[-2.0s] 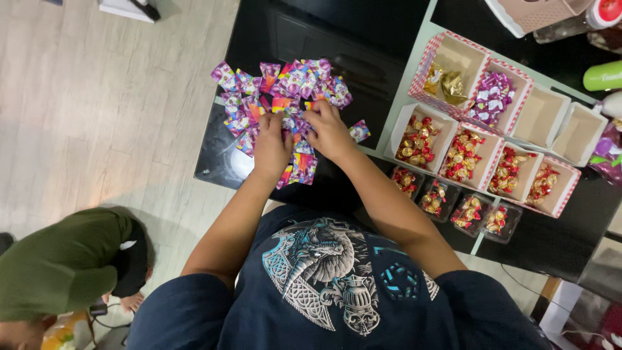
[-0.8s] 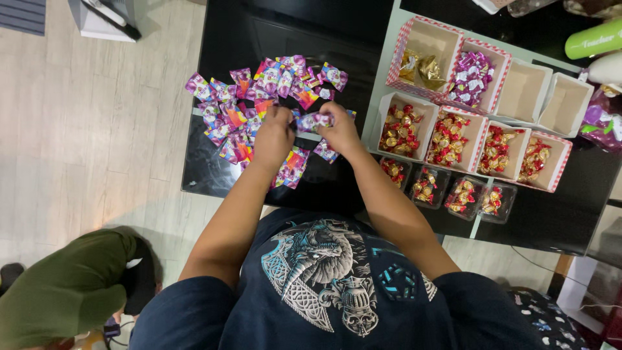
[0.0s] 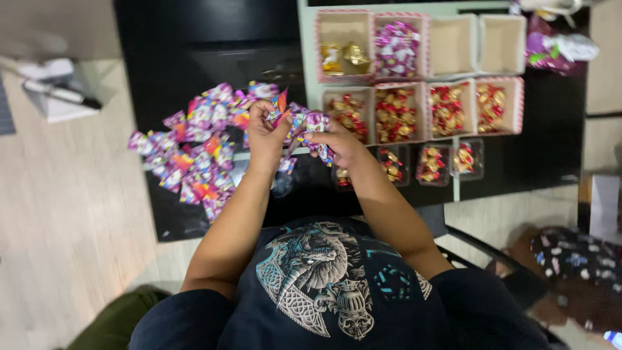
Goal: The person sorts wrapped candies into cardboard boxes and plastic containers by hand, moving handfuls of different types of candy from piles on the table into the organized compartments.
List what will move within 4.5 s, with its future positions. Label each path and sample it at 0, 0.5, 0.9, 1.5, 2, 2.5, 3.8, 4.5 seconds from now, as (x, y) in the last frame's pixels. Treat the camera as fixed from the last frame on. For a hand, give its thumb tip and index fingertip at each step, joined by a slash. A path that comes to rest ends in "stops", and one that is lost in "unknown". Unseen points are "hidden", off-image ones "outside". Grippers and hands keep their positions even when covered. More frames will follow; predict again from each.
handful of purple candy packets: (318, 128) (424, 91) (462, 49) (441, 39) stops
handful of purple candy packets: (280, 110) (365, 97) (378, 89) (374, 90) (383, 86) (394, 65) hidden hidden
left hand: (290, 117)/(275, 110) (369, 103)/(359, 93) (381, 97)/(372, 87) (379, 98)/(371, 88) (388, 92)/(379, 83) (398, 71)/(392, 70) (266, 132)/(258, 121) (264, 188)/(250, 162)
right hand: (306, 137)/(301, 126) (407, 98)/(418, 84) (442, 51)/(456, 42) (449, 40)/(462, 31) (446, 48)/(461, 30) (431, 73)/(435, 67) (294, 137)/(291, 118) (288, 143)/(283, 135)

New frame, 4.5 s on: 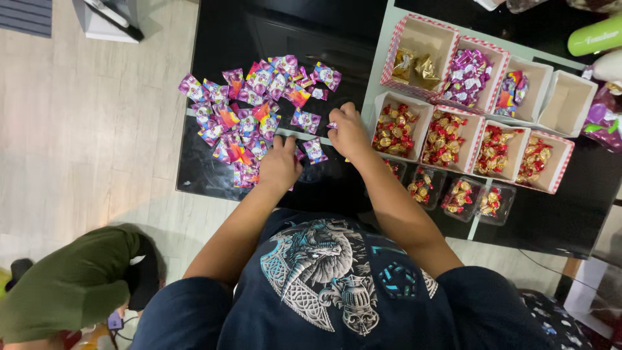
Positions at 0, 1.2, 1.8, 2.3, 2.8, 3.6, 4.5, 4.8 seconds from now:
handful of purple candy packets: (333, 126) (333, 121) (419, 136) (532, 111) (540, 91) stops
handful of purple and orange candy packets: (293, 157) (299, 125) (392, 123) (426, 133) (436, 129) (505, 107) (600, 103) (590, 113)
left hand: (297, 165)/(292, 137) (304, 124)/(297, 104) (400, 131)/(399, 107) (432, 136)/(429, 115) (441, 130)/(440, 110) (513, 108)/(506, 94) (594, 106)/(576, 85) (594, 104)/(591, 80)
right hand: (334, 131)/(333, 121) (322, 131)/(325, 115) (404, 139)/(413, 127) (518, 113)/(532, 100) (527, 96)/(535, 98) (547, 123)/(560, 105) (589, 157)/(611, 149) (596, 166)/(614, 159)

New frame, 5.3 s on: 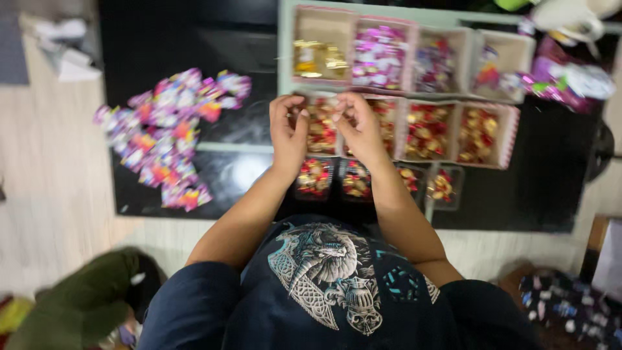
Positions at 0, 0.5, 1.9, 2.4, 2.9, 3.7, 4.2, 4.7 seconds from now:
pile of purple candy packets: (165, 131) (165, 131) (165, 131) (165, 131) (165, 131) (185, 130) (182, 126) (209, 108)
left hand: (304, 112)/(302, 101) (190, 158)/(175, 149) (337, 80)/(338, 67) (208, 116)/(201, 109) (231, 165)/(223, 157) (242, 175)/(209, 160) (224, 162)/(198, 147) (197, 122)/(172, 107)
right hand: (335, 117)/(338, 99) (244, 121)/(232, 95) (397, 65)/(407, 51) (281, 110)/(278, 94) (285, 150)/(273, 141) (305, 153)/(289, 143) (229, 154)/(213, 110) (228, 174)/(210, 146)

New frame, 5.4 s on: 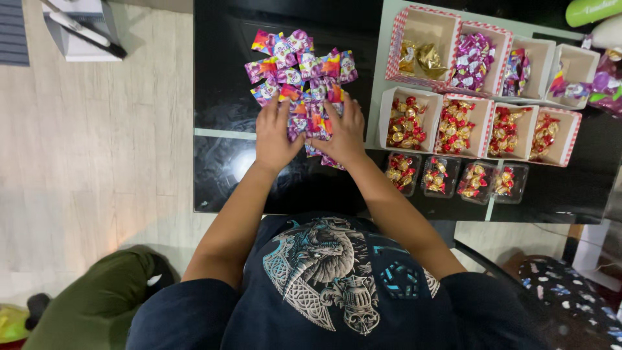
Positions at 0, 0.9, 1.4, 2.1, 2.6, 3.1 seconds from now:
pile of purple candy packets: (303, 89) (309, 108) stops
handful of purple candy packets: hidden (348, 122) (424, 154) (564, 85) (541, 69) (541, 69)
handful of purple and orange candy packets: hidden (326, 113) (410, 138) (478, 124) (521, 76) (522, 66)
left hand: (301, 134)/(284, 99) (337, 118)/(335, 111) (427, 141)/(421, 139) (495, 124)/(479, 128) (535, 88)/(518, 82) (519, 101)/(521, 80)
right hand: (309, 140)/(329, 100) (355, 117)/(356, 115) (432, 154)/(431, 150) (563, 99)/(568, 91) (574, 84)/(583, 71) (554, 110)/(572, 97)

